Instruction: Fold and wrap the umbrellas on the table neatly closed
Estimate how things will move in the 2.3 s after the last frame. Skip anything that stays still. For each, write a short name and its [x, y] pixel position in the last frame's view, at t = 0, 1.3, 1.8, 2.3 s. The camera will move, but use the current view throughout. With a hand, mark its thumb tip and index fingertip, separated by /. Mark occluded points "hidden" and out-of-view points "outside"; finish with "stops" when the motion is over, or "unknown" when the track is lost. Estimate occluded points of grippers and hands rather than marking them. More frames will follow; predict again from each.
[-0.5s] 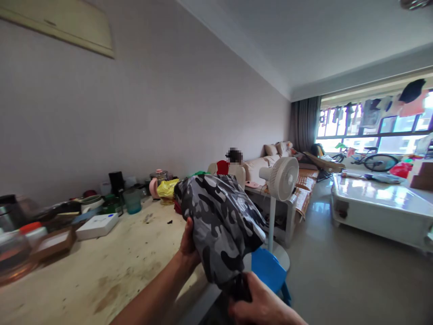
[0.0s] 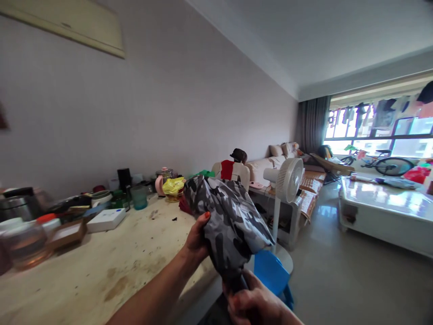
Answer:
grey camouflage folding umbrella: [227, 226] [219, 218] [220, 224] [219, 232]
right hand: [237, 307]/[226, 291] [219, 272]/[224, 254] [219, 279]/[225, 276] [216, 294]/[214, 290]

